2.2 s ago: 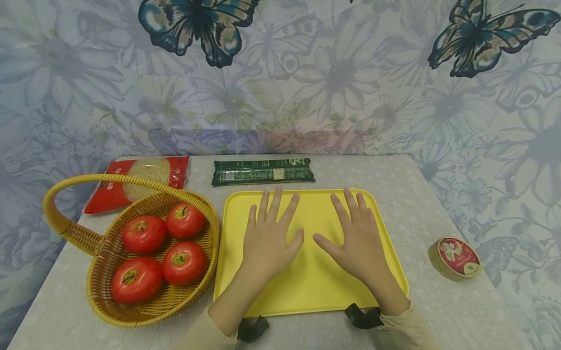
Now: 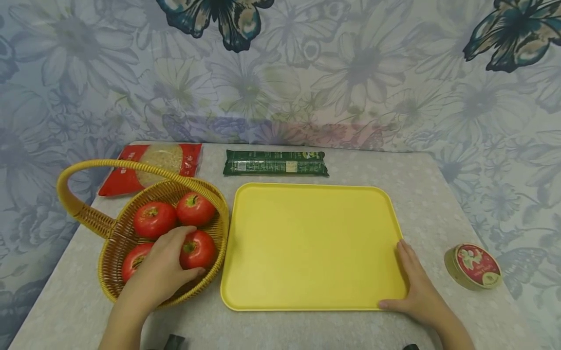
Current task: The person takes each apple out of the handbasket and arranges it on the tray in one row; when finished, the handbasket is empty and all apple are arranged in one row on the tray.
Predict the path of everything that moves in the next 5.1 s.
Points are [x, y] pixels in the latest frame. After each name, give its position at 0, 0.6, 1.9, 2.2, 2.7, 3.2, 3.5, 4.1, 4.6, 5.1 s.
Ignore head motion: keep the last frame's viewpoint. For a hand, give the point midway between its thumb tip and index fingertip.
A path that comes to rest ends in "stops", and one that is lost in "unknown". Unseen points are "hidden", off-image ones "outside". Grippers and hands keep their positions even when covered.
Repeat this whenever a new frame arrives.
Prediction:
red apple: [195, 251] [200, 248] [189, 250] [219, 260] [261, 258] [279, 242] [274, 233] [266, 220] stops
left hand: [193, 250] [199, 246] [195, 243] [226, 252] [265, 255] [279, 236] [272, 226] [262, 213] stops

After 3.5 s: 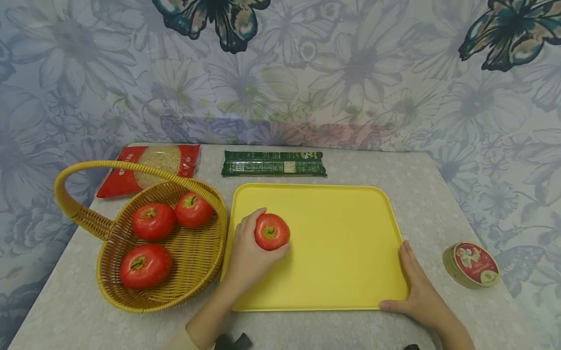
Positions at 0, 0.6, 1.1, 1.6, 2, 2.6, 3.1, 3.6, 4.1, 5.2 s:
red apple: [272, 232] [264, 220] [261, 219] [262, 218] [262, 216] [262, 216] [258, 219] stops
left hand: [271, 225] [261, 213] [258, 212] [258, 210] [258, 210] [260, 209] [275, 214] [282, 245] [254, 277] [177, 219]

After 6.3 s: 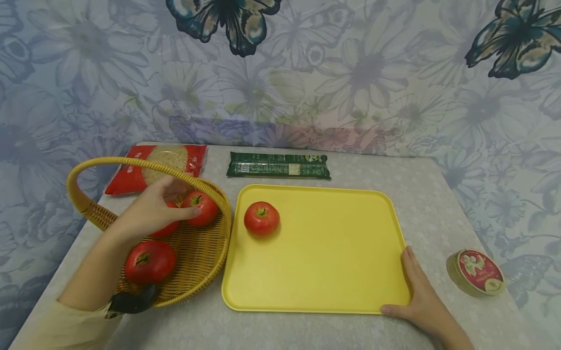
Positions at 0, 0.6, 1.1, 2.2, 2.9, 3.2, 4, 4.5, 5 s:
red apple: [200, 208] [200, 208] [202, 206] [203, 207] [201, 204] [197, 203] [191, 222] [192, 240] [233, 248]
left hand: [191, 196] [200, 203] [200, 206] [201, 210] [196, 207] [195, 206] [193, 220] [199, 236] [241, 245]

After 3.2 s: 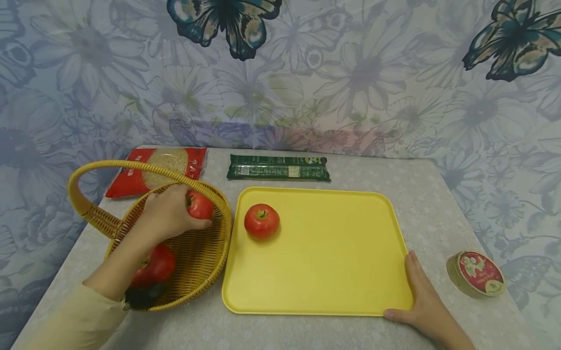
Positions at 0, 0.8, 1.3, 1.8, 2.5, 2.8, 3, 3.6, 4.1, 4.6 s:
red apple: [197, 205] [191, 224] [193, 242] [234, 250] [296, 254] [301, 239] [305, 229] [308, 211] stops
left hand: [195, 209] [193, 222] [200, 238] [241, 247] [300, 253] [306, 240] [308, 228] [307, 209] [305, 213] [303, 214]

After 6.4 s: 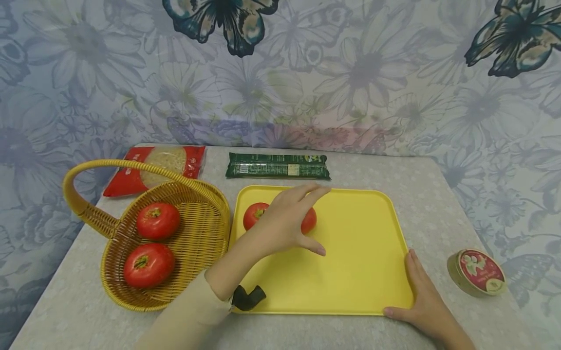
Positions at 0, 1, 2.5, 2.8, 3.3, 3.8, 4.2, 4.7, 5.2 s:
red apple: [149, 265] [149, 265] [154, 262] [162, 261] [173, 258] [174, 257] [177, 256] [170, 252] [176, 267]
left hand: [320, 219] [246, 254] [157, 262] [166, 260] [174, 256] [178, 255] [181, 254] [178, 248] [187, 264]

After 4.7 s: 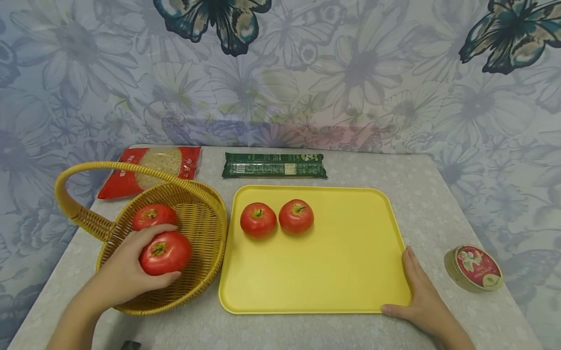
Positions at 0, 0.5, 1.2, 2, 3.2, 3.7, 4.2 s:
red apple: [166, 254] [172, 269] [238, 265] [317, 249] [343, 220] [340, 218] [337, 219]
left hand: [174, 250] [183, 266] [246, 264] [320, 247] [343, 219] [340, 217] [337, 220]

